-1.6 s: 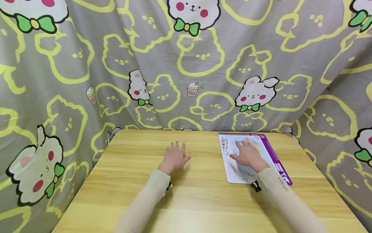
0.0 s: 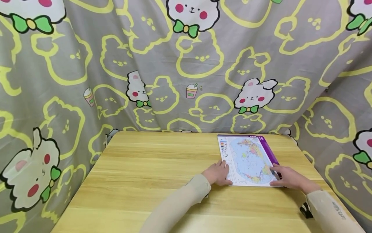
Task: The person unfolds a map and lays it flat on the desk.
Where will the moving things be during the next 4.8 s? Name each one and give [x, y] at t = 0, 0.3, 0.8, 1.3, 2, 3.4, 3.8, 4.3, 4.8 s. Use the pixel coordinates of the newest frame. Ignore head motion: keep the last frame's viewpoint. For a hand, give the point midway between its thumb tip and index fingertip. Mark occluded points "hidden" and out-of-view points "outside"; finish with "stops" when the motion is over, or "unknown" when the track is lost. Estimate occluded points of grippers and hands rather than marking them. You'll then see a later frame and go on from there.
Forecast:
world map with purple border: [249, 159] [249, 159] [248, 160] [244, 160] [238, 162] [222, 162] [217, 162] [210, 161] [203, 161]
left hand: [232, 175] [233, 176] [232, 178] [227, 179] [219, 180] unknown
right hand: [271, 178] [274, 180] [273, 181] [269, 182] [262, 183] [246, 183] [241, 183] [234, 182] [227, 182]

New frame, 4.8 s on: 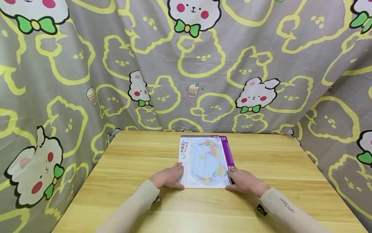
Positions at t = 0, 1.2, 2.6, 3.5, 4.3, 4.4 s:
world map with purple border: [205, 161] [196, 160] stops
left hand: [184, 179] [175, 178] [178, 184] [183, 189] [187, 190] [187, 190]
right hand: [228, 182] [217, 182] [221, 178] [226, 176] [229, 172] [229, 172]

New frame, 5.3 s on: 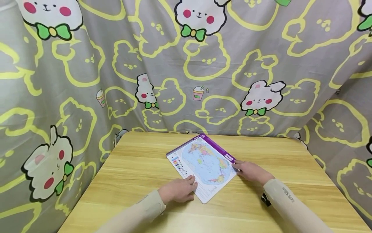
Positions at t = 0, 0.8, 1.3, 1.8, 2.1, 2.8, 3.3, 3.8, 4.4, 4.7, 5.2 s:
left hand: [196, 193] [200, 195] [203, 196] [204, 195] [200, 187] [183, 166] [182, 165] [181, 167] stops
right hand: [235, 170] [235, 166] [235, 164] [235, 163] [235, 163] [223, 179] [214, 190] [210, 197] stops

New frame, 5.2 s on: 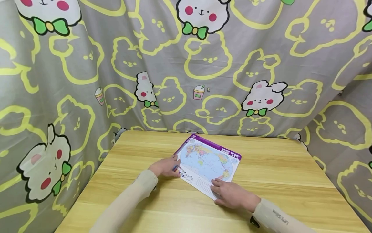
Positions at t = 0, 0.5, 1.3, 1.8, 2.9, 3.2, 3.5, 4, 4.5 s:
left hand: [181, 169] [181, 172] [181, 174] [181, 176] [183, 179] [183, 180] [185, 182] [188, 185] [190, 187]
right hand: [213, 196] [216, 195] [221, 192] [222, 190] [225, 185] [226, 184] [226, 181] [227, 178] [229, 177]

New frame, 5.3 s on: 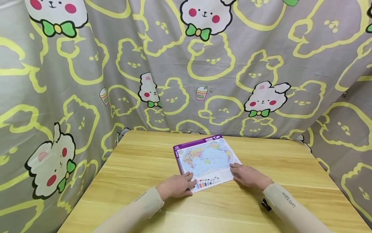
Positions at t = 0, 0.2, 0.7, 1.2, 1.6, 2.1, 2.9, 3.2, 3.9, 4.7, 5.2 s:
left hand: [195, 190] [196, 191] [199, 192] [203, 194] [205, 195] [207, 196] [212, 194] [212, 194] [197, 176] [186, 164] unknown
right hand: [233, 174] [233, 174] [235, 173] [237, 170] [237, 170] [238, 167] [238, 164] [238, 163] [233, 168] [216, 184] [209, 191]

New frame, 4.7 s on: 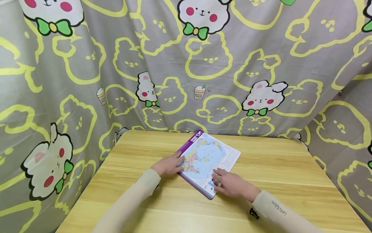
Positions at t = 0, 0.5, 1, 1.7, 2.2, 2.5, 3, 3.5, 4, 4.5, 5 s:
right hand: [214, 183] [207, 190] [207, 193] [209, 192] [210, 191] [212, 191] [215, 189] [218, 188] [220, 185] [221, 183] unknown

